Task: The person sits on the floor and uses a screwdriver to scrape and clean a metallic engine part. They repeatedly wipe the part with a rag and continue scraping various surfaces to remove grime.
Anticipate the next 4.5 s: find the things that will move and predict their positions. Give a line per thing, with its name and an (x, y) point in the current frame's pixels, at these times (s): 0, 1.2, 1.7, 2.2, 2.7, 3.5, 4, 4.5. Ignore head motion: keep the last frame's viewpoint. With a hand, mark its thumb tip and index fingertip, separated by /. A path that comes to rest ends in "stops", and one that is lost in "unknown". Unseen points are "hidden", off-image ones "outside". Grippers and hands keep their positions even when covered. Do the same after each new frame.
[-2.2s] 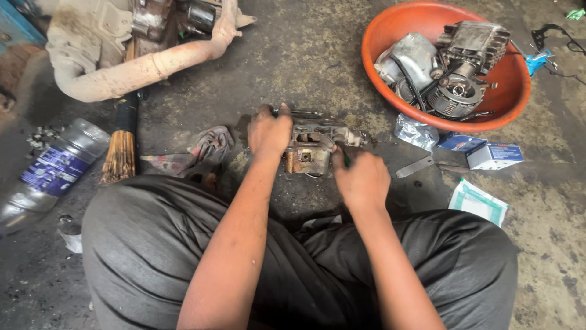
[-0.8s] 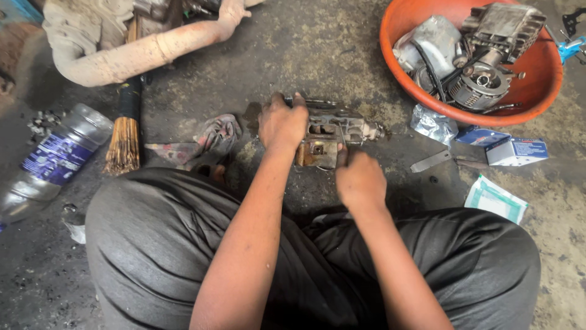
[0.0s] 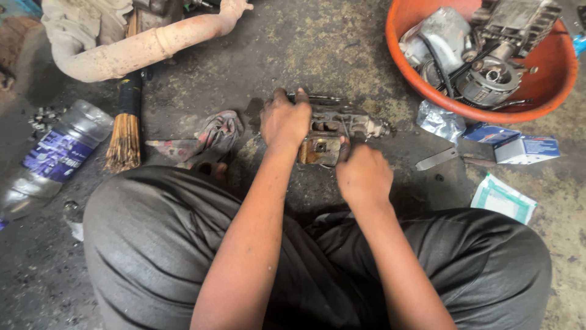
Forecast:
green-handled screwdriver: (349, 138) (365, 146) (349, 133) (350, 138) (352, 139) (356, 133) (361, 135) (360, 121)
left hand: (300, 91)/(279, 91) (304, 93)/(283, 95) (303, 94)/(282, 95) (301, 105)/(286, 91) (299, 89)/(285, 90) (300, 92)/(282, 90) stops
right hand: (344, 140)/(353, 158) (359, 151)/(365, 146) (348, 142)/(354, 130) (352, 152)/(358, 146) (355, 151)/(359, 144) (356, 139)/(360, 134) (356, 133)/(358, 138) (358, 128)/(364, 139)

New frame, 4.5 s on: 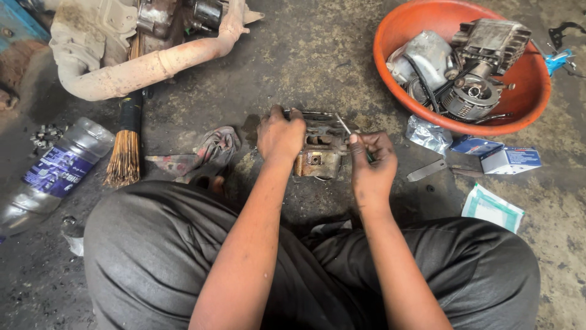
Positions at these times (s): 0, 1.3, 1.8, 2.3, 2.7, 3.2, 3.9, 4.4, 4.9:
green-handled screwdriver: (352, 135) (345, 140) (335, 147) (331, 143) (331, 144) (319, 157) (340, 140) (321, 154) (345, 133)
right hand: (349, 142)/(355, 152) (344, 148)/(348, 146) (332, 152)/(335, 153) (329, 152)/(331, 154) (331, 156)/(338, 150) (323, 166)/(328, 166) (341, 144)/(341, 147) (323, 159)/(323, 158) (332, 146)/(325, 157)

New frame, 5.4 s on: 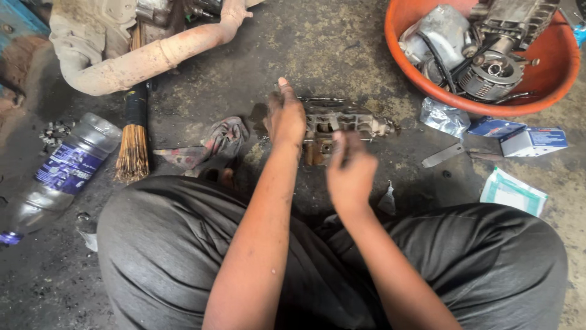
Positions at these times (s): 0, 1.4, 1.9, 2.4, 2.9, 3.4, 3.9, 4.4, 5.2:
green-handled screwdriver: (336, 130) (329, 136) (336, 129) (337, 131) (329, 137) (331, 132) (329, 133) (325, 138) hidden
left hand: (282, 78)/(270, 92) (293, 102)/(269, 98) (281, 86)/(260, 94) (290, 99)/(252, 82) (299, 103)/(271, 85) (301, 114)/(284, 90) (303, 115)/(287, 91) (303, 112)/(294, 95) (301, 113)/(295, 95)
right hand: (338, 134)/(337, 140) (331, 137)/(333, 134) (340, 138)/(341, 133) (342, 137)/(341, 132) (327, 146)/(326, 147) (334, 134)/(337, 144) (334, 149)/(330, 147) (321, 141)/(324, 144) (343, 149)/(340, 150)

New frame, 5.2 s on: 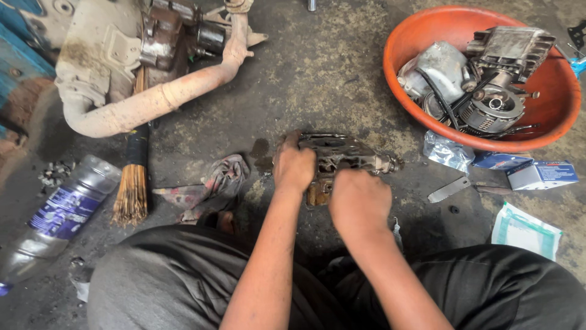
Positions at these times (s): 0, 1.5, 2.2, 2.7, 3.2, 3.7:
green-handled screwdriver: hidden (330, 171) (329, 175) (332, 171) (345, 175) (334, 170)
right hand: (347, 190)/(345, 190) (333, 177)/(332, 173) (332, 187)/(334, 177) (345, 184)/(340, 176) (341, 178)/(342, 172) (338, 181)/(337, 178)

